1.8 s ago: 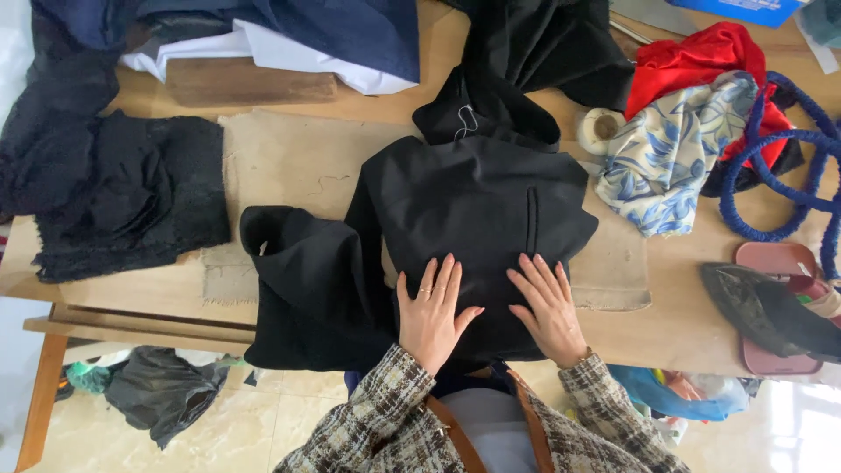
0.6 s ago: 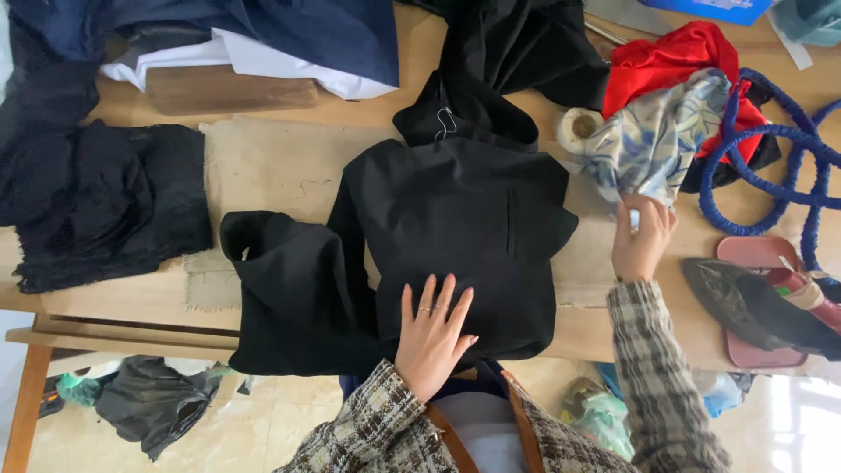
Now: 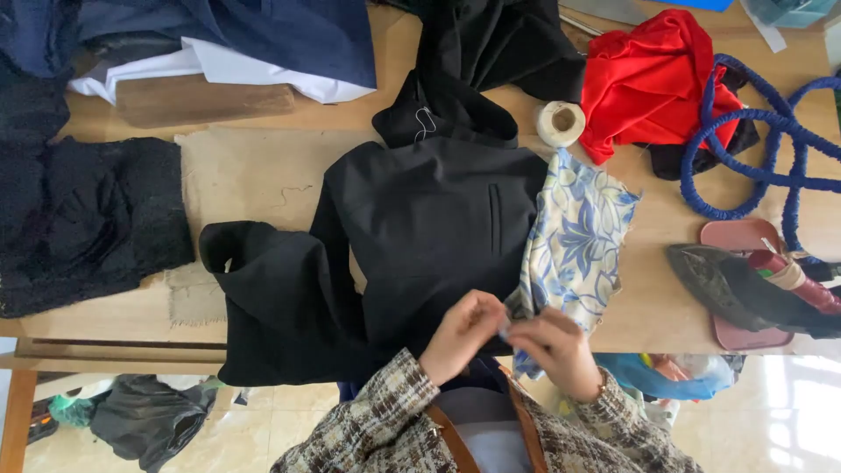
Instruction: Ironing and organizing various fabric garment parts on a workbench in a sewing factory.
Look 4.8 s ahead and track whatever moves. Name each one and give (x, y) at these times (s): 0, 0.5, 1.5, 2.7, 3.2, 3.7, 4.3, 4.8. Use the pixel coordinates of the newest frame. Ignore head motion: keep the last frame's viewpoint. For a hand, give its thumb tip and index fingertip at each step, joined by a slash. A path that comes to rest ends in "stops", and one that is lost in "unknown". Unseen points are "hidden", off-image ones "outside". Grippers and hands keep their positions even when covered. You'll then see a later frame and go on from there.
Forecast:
blue and white floral cloth: (576, 250) (579, 247) (629, 112) (480, 217) stops
steam iron with red handle: (746, 289) (746, 289) (746, 289) (744, 285) (737, 287) (523, 257) (439, 256) (434, 256)
left hand: (505, 325)/(503, 321) (508, 337)/(493, 361) unknown
right hand: (511, 340)/(509, 334) (517, 356)/(531, 347) (793, 135)/(799, 94) (736, 276)/(787, 233) (729, 281)/(759, 256) (535, 256)/(550, 231) (449, 258)/(468, 229) (446, 257)/(463, 225)

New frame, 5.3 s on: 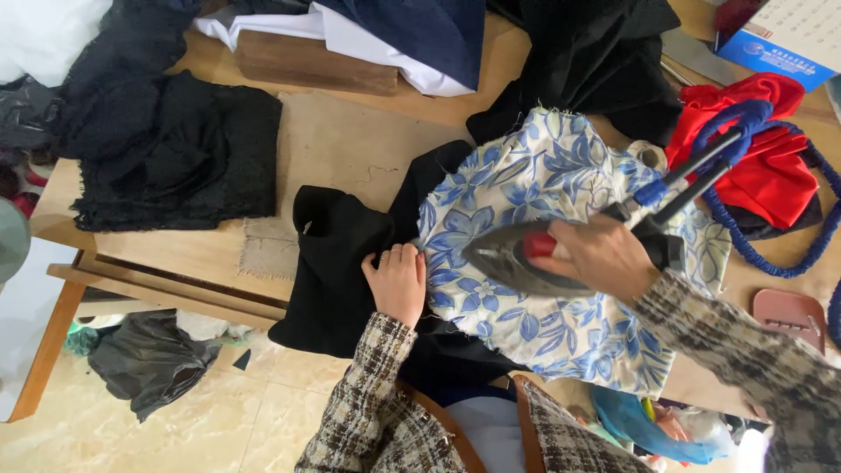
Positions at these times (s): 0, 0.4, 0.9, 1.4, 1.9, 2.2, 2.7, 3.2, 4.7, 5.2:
black vest with welt pocket: (342, 269) (342, 269) (342, 269) (342, 269) (342, 269) (342, 269) (342, 269) (342, 269) (481, 259) (490, 246)
steam iron with red handle: (539, 259) (511, 243) (545, 272) (505, 241) (592, 282) (699, 340) (790, 362) stops
left hand: (421, 251)/(414, 259) (417, 255)/(409, 259) (414, 258)/(408, 259) (411, 259)/(406, 259) (488, 279)/(481, 268) (520, 337)/(546, 287) (501, 313)/(511, 304) (476, 279)/(471, 271) (453, 221)/(442, 218) (486, 157)/(473, 146)
right hand: (536, 261)/(558, 240) (503, 246)/(527, 221) (541, 278)/(565, 256) (494, 243)/(518, 219) (590, 290)/(613, 267) (697, 341)/(718, 308) (830, 382)/outside (661, 306)/(670, 270) (609, 258)/(604, 252) (658, 209)/(664, 210)

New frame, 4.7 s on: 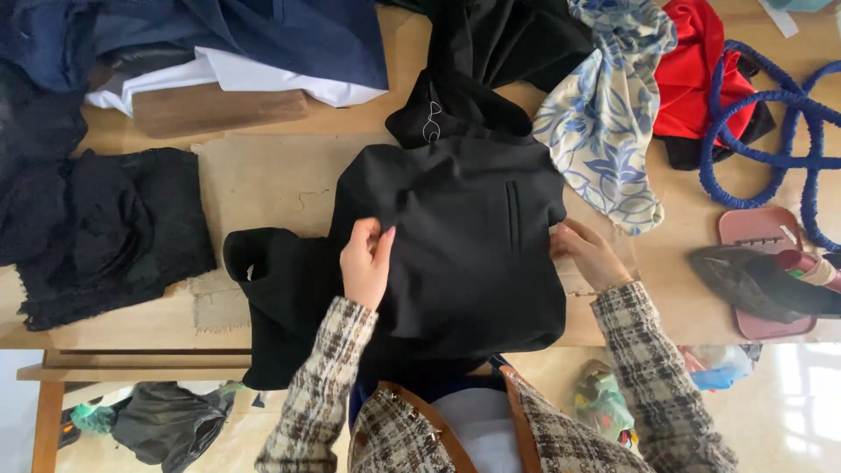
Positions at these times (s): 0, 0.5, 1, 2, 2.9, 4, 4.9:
black vest with welt pocket: (440, 256) (445, 242) (442, 253) (447, 258) (449, 248) (440, 280) (440, 280)
blue and white floral cloth: (607, 112) (607, 112) (607, 112) (607, 112) (607, 112) (607, 112) (613, 96)
left hand: (392, 231)/(382, 231) (410, 159)/(396, 151) (394, 265)/(376, 265) (423, 238)/(410, 242) (422, 233)/(416, 207) (448, 264)/(428, 220) (503, 278)/(485, 230)
right hand: (562, 224)/(559, 218) (599, 164)/(606, 163) (543, 299)/(540, 291) (566, 224)/(577, 204) (575, 255)/(581, 235) (494, 290)/(496, 247) (588, 199)/(611, 179)

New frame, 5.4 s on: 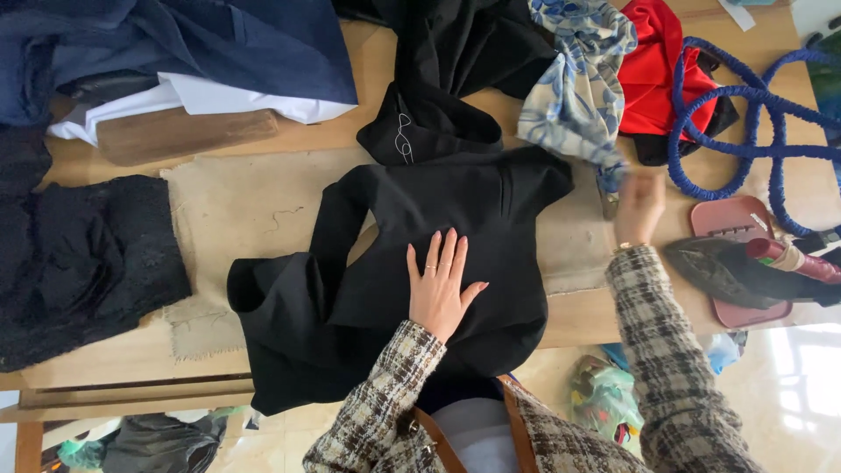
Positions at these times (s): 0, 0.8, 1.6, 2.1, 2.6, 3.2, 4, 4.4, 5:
blue and white floral cloth: (578, 89) (610, 150) (507, 209) (511, 203) (510, 195) (487, 119) (458, 203) stops
left hand: (487, 283)/(465, 238) (521, 132)/(539, 112) (373, 256)/(374, 257) (411, 224)/(392, 215) (393, 189)/(388, 193) (250, 135)/(264, 128) (455, 290)/(446, 256) (419, 282)/(399, 248) (471, 313)/(456, 270)
right hand: (634, 179)/(632, 175) (658, 175)/(666, 176) (512, 347)/(499, 324) (535, 284)/(551, 256) (595, 253)/(594, 252) (678, 166)/(694, 110) (477, 298)/(479, 251) (516, 295)/(519, 252) (752, 260)/(778, 243)

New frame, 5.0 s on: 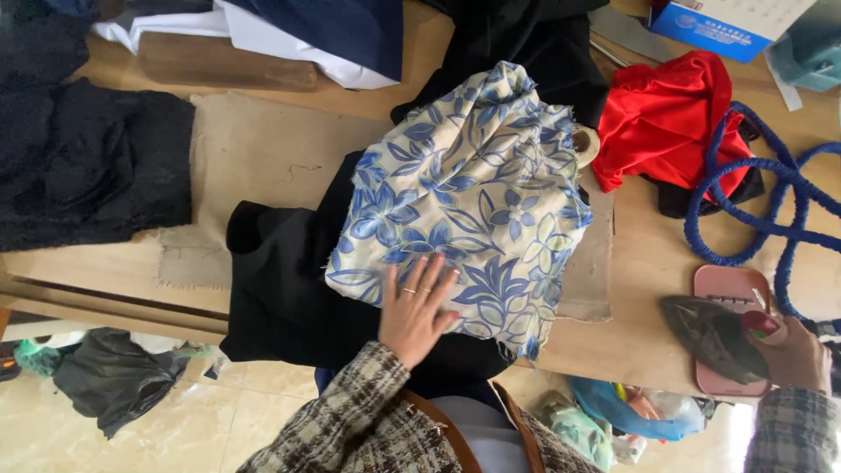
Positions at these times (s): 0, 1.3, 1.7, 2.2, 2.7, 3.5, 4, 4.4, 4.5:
steam iron with red handle: (733, 338) (338, 263) (473, 293) (272, 263) (411, 283) (382, 274) (393, 274) (364, 250) (400, 244)
left hand: (461, 312)/(457, 267) (352, 296)/(330, 264) (364, 290)/(348, 260) (335, 294)/(315, 267) (352, 292)/(331, 264) (317, 295)/(294, 270) (291, 291)/(267, 270) (325, 288)/(307, 262) (349, 296)/(335, 269)
right hand: (744, 333)/(773, 323) (434, 269)/(459, 251) (519, 294)/(544, 268) (382, 265)/(402, 226) (458, 282)/(488, 264) (433, 273)/(451, 240) (434, 275)/(448, 243) (399, 247)/(424, 225) (425, 241)/(453, 223)

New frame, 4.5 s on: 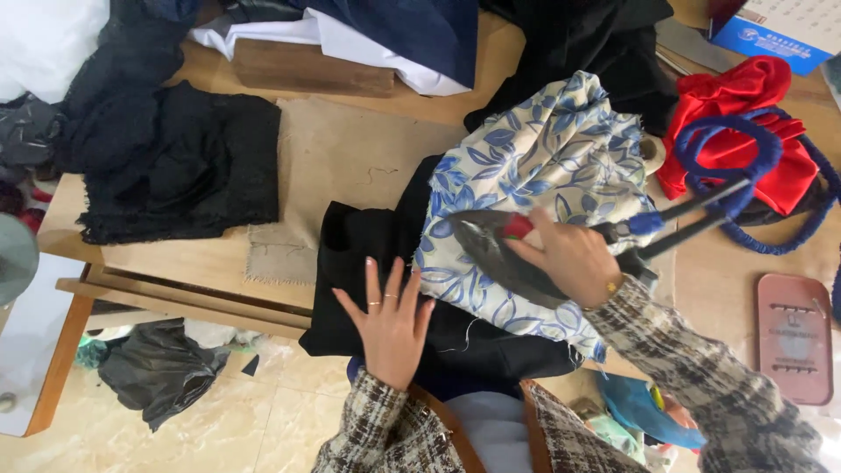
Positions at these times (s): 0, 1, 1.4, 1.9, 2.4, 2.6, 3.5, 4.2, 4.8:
black vest with welt pocket: (374, 250) (374, 250) (374, 250) (374, 250) (374, 250) (374, 250) (374, 250) (503, 261) (491, 245)
blue and white floral cloth: (539, 200) (539, 200) (539, 200) (539, 200) (539, 200) (547, 214) (733, 127) (706, 127) (706, 127)
steam iron with red handle: (519, 250) (522, 245) hidden (818, 283) outside outside outside stops
left hand: (436, 299)/(422, 272) (446, 301)/(444, 304) (438, 290)/(433, 287) (454, 244)/(443, 223) (440, 232)/(435, 226) (458, 230)/(453, 232) (483, 230)/(476, 217) (483, 195)/(477, 197) (443, 142)/(432, 115)
right hand: (511, 247)/(536, 230) (455, 253)/(485, 233) (505, 283)/(530, 263) (634, 309)/(648, 288) (813, 300)/(805, 301) (829, 295)/(822, 294) (822, 141)/outside (614, 300)/(601, 282) (609, 257)/(601, 242)

